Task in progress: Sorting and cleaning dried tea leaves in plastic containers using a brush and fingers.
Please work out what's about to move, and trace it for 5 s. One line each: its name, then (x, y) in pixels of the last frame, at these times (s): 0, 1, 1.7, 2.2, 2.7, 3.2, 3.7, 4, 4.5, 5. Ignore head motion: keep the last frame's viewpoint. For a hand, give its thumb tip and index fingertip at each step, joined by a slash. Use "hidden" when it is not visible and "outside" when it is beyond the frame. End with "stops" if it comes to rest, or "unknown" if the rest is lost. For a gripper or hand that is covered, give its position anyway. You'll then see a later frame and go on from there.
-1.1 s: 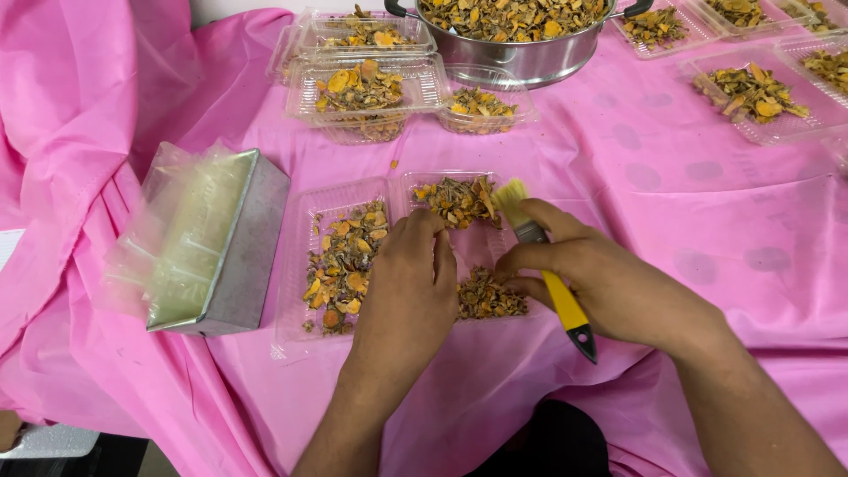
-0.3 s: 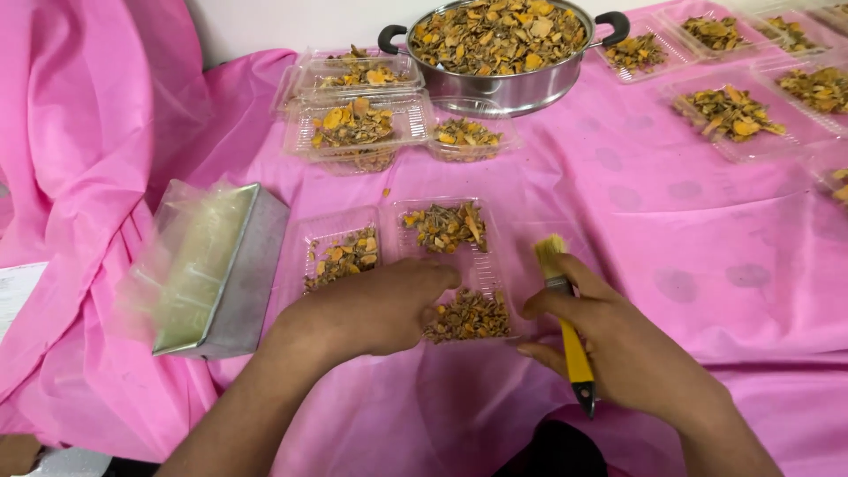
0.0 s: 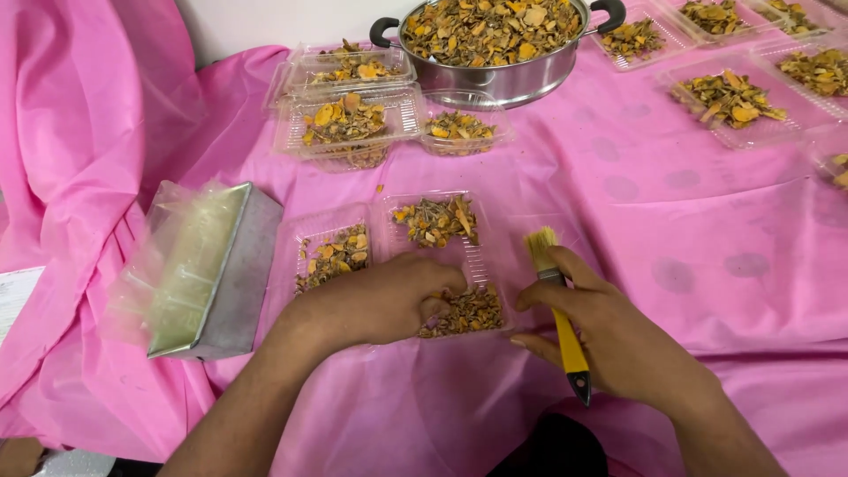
yellow-handled brush: (560, 318) (559, 318) (558, 321) (558, 321) (576, 306) (529, 298) (545, 377) (555, 385) (533, 339) (550, 378)
small dried tea piece: hidden hidden hidden hidden hidden (466, 293) (441, 284) (448, 286) (466, 305) hidden
left hand: (433, 305)/(429, 311) (441, 312)/(431, 321) (418, 308)/(411, 322) (435, 310)/(435, 321) (487, 294)/(480, 309) (458, 298)/(468, 317) (444, 286)/(456, 300) (448, 290)/(445, 305) (459, 303)/(467, 306) (447, 304)/(438, 321)
right hand: (519, 345)/(518, 315) (517, 341)/(516, 314) (513, 344)/(512, 314) (514, 344)/(511, 316) (520, 305)/(511, 275) (475, 288)/(473, 269) (496, 340)/(484, 320) (495, 335)/(483, 334) (477, 315)/(471, 302) (505, 351)/(501, 322)

